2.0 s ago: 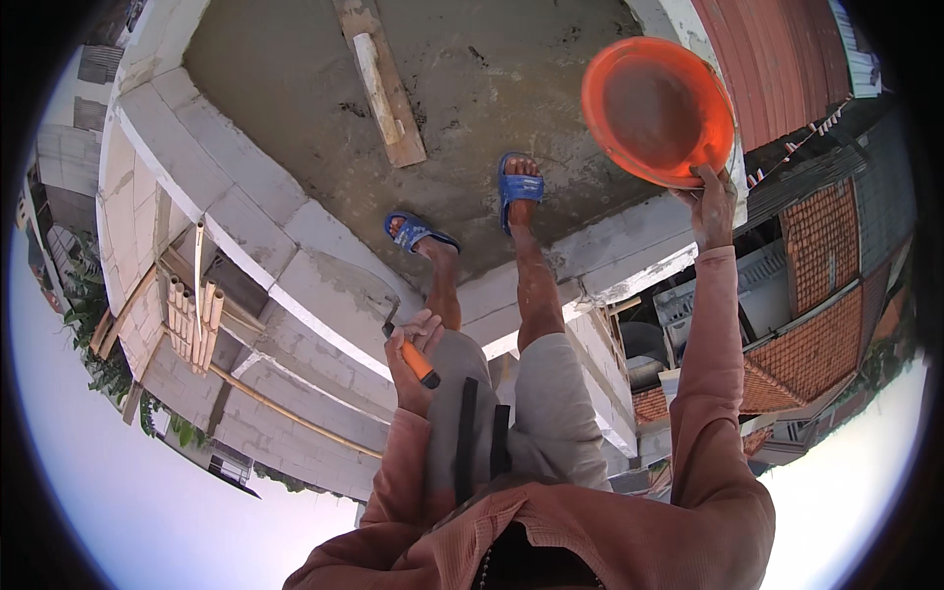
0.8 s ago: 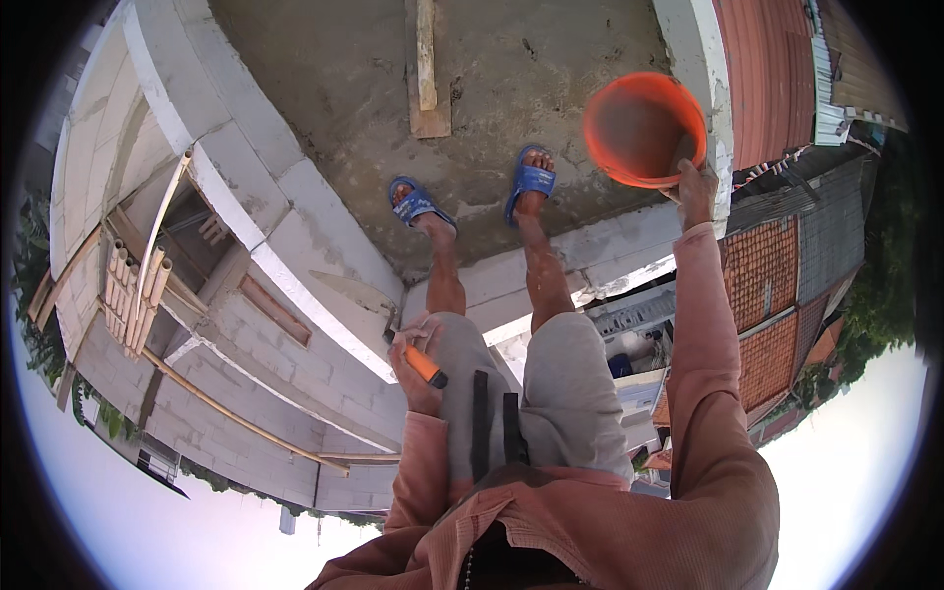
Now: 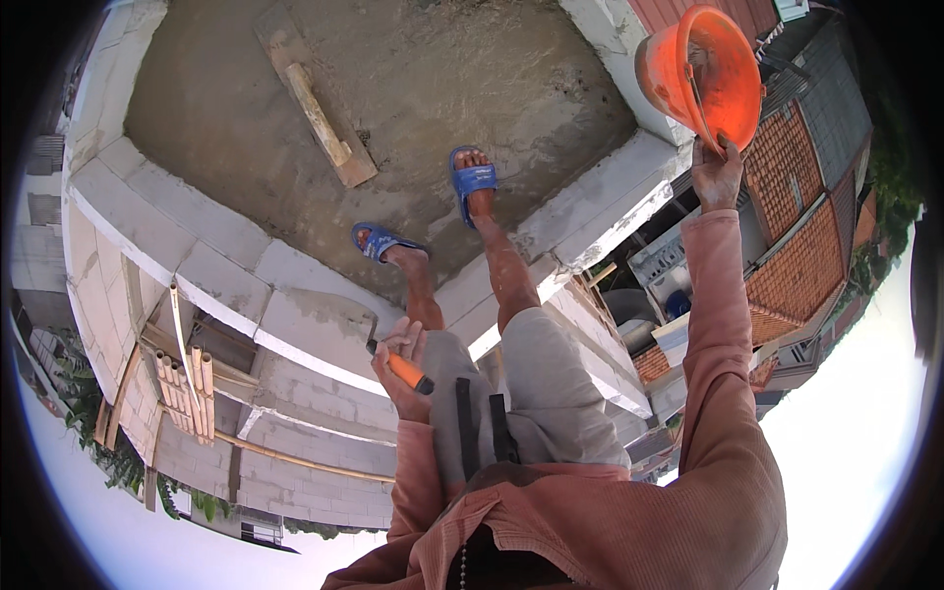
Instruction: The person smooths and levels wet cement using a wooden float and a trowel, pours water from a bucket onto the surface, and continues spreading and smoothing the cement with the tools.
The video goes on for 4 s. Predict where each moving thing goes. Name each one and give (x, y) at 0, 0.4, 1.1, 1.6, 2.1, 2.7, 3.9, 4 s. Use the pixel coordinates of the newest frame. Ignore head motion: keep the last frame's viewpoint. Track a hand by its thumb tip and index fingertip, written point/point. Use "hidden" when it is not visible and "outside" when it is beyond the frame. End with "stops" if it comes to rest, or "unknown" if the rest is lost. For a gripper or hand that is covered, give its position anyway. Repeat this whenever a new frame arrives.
orange plastic bucket: (702, 80) (706, 120) (699, 132) (696, 130) (694, 127) (685, 108) stops
orange-handled metal trowel: (366, 333) (373, 315) (388, 301) (388, 307) (390, 297) (395, 273) (500, 14) (499, 7)
left hand: (377, 347)/(401, 344) (382, 330)/(406, 331) (396, 314)/(420, 316) (401, 318)/(425, 314) (399, 309)/(426, 310) (414, 284)/(433, 272) (291, 157)/(283, 146) (293, 155)/(283, 143)
right hand: (725, 138)/(716, 132) (716, 167)/(710, 162) (702, 178)/(692, 176) (701, 179)/(682, 171) (708, 180)/(680, 169) (613, 214)/(605, 200) (510, 28)/(519, 39) (511, 18)/(519, 29)

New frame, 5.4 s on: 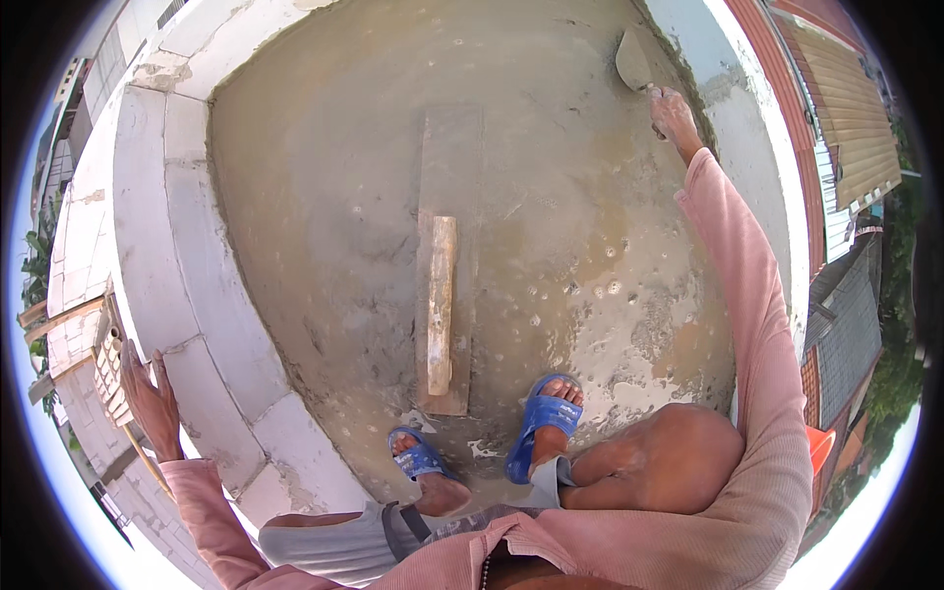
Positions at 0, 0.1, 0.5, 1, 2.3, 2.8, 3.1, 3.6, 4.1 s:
orange-handled metal trowel: (640, 74) (610, 67) (470, 75) (536, 33) outside outside (453, 43) outside (485, 51)
left hand: (155, 356)/(127, 341) (152, 359)/(121, 344) (142, 304)/(122, 310) (134, 318)/(116, 306) (142, 310)/(126, 304) (140, 318)/(127, 307) (138, 322)/(123, 314) (140, 311)/(122, 304) (137, 316)/(122, 305)
right hand: (643, 100)/(645, 93) (618, 92)/(620, 80) (499, 82)/(508, 97) (552, 37)/(556, 49) outside outside (474, 36)/(493, 49) outside/(556, 10) (516, 52)/(535, 74)

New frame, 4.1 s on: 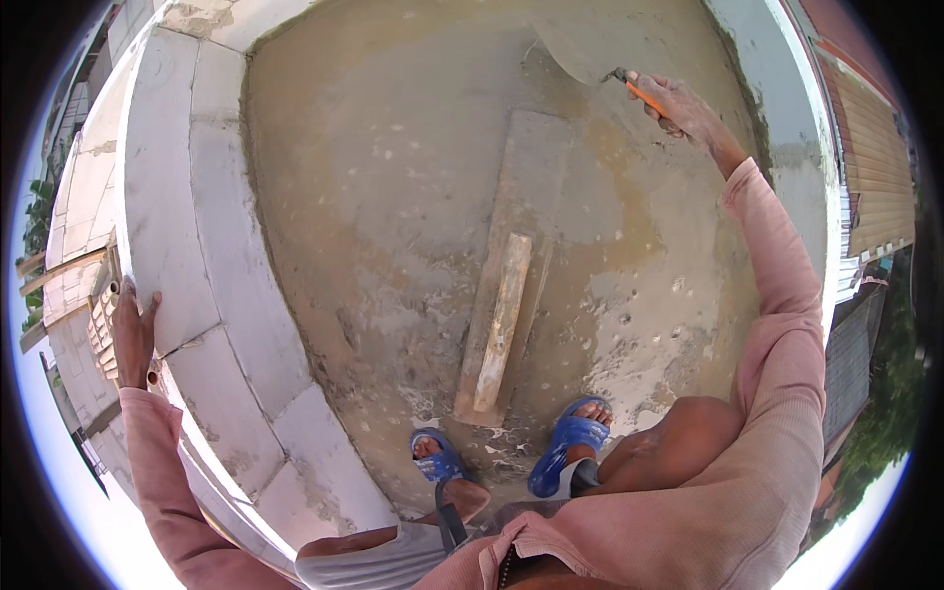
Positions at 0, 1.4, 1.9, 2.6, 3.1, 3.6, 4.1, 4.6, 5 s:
orange-handled metal trowel: (596, 65) (349, 61) (461, 36) (682, 67) (699, 73) (685, 160) (618, 178) (680, 90) (559, 216)
long wooden float: (515, 274) (515, 274) (515, 274) (515, 274) (515, 274) (515, 274) (499, 276) (291, 356) (268, 397)
left hand: (149, 294)/(131, 279) (159, 275)/(139, 269) (155, 296)/(131, 285) (148, 294)/(132, 287) (149, 288)/(137, 287) (140, 293)/(124, 285) (502, 347)/(468, 332) (347, 451)/(322, 438) (338, 464)/(316, 454)
right hand: (632, 77)/(640, 102) (385, 40)/(392, 34) (443, 21)/(450, 27) (668, 89)/(672, 88) (704, 70)/(703, 83) (718, 188)/(712, 197) (657, 199)/(668, 200) (690, 110)/(694, 127) (598, 237)/(610, 236)

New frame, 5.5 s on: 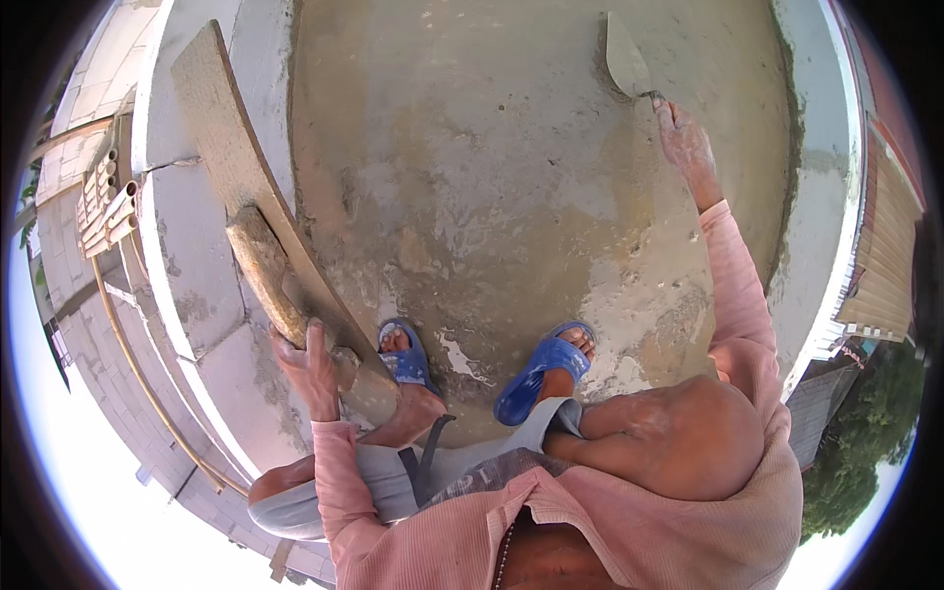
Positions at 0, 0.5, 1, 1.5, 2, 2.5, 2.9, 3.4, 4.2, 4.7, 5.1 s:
orange-handled metal trowel: (633, 74) (428, 231) (472, 173) (686, 20) (391, 167) (507, 136) (352, 242) (412, 218) (364, 202) (506, 261) (361, 129)
long wooden float: (268, 233) (281, 229) (282, 236) (264, 250) (255, 265) (195, 326) (194, 321) (202, 342) (198, 342) (201, 336) (200, 322)
left hand: (312, 323)/(290, 314) (318, 319)/(298, 310) (321, 325)/(303, 319) (304, 339)/(287, 333) (301, 334)/(287, 331) (227, 400)/(210, 386) (214, 368)/(199, 351) (208, 372)/(190, 353) (207, 374)/(187, 354) (212, 374)/(195, 355) (212, 369)/(198, 351)
right hand: (647, 112)/(652, 115) (472, 249)/(486, 243) (515, 177)/(525, 164) (681, 38)/(681, 30) (426, 182)/(441, 173) (512, 175)/(524, 179) (398, 271)/(392, 254) (449, 192)/(440, 178) (403, 168)/(383, 164) (525, 214)/(516, 201) (400, 106)/(387, 96)

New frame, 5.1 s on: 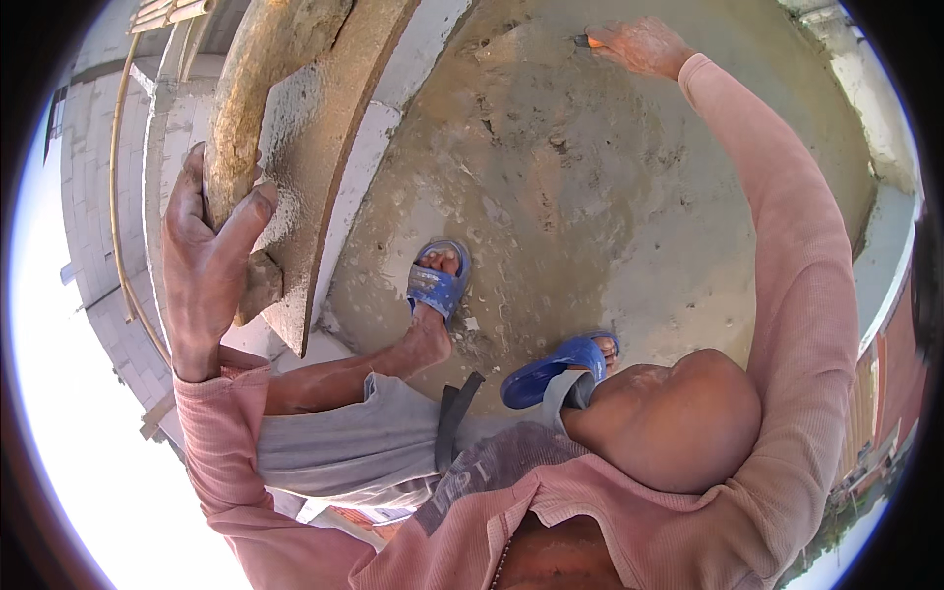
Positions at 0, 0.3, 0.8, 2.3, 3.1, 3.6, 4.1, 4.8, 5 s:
orange-handled metal trowel: (549, 44) (609, 8) (461, 148) (564, 261) (575, 256) (820, 191) (510, 238) (527, 200) (585, 177)
long wooden float: (292, 115) (290, 112) (337, 36) (380, 26) (374, 22) (374, 26) (397, 39) (375, 56) (373, 55)
left hand: (264, 195)/(243, 158) (262, 198)/(241, 167) (267, 188)/(251, 151) (275, 198)/(253, 121) (282, 196)/(266, 125) (273, 210)/(243, 126) (294, 209)/(279, 144) (281, 205)/(260, 121) (277, 204)/(251, 117)
right hand: (602, 55)/(595, 38) (622, 21)/(621, 15) (511, 159)/(524, 162) (579, 313)/(584, 313) (601, 299)/(609, 293) (814, 219)/(819, 211) (538, 272)/(552, 270) (555, 257)/(569, 251) (609, 218)/(624, 215)

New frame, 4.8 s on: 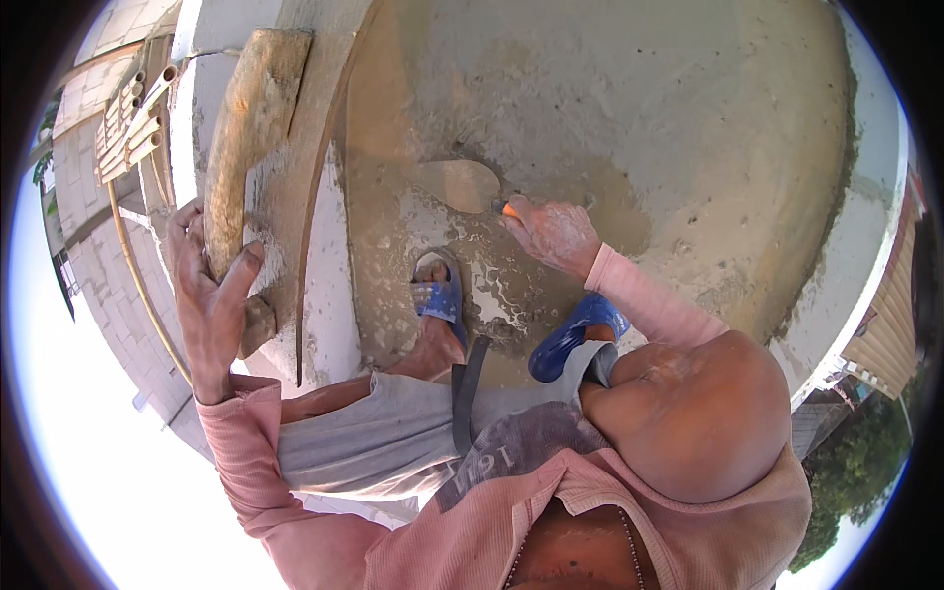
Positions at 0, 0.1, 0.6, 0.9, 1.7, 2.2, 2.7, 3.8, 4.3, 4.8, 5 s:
orange-handled metal trowel: (469, 189) (511, 147) (466, 112) (505, 57) outside (805, 160) outside (807, 132) (736, 344) (718, 320) (677, 392)
long wooden float: (274, 133) (274, 132) (280, 119) (292, 95) (254, 91) (290, 76) (323, 53) outside outside (662, 19) (689, 34)
left hand: (250, 249)/(222, 201) (248, 249)/(216, 201) (245, 247)/(213, 200) (253, 235)/(229, 193) (235, 246)/(212, 201) (252, 223)/(225, 173) (277, 188)/(254, 139) (363, 128)/(331, 58) (451, 46)/outside (589, 33)/outside (606, 45)/outside
right hand: (514, 227)/(528, 217) (548, 172)/(562, 163) (483, 139)/(498, 141) (526, 99)/(536, 85) (551, 1)/(561, 0) (795, 171)/(793, 184) (737, 5)/(737, 9) (800, 138)/(804, 144) (712, 340)/(714, 344) (694, 327)/(692, 334) (655, 391)/(652, 397)

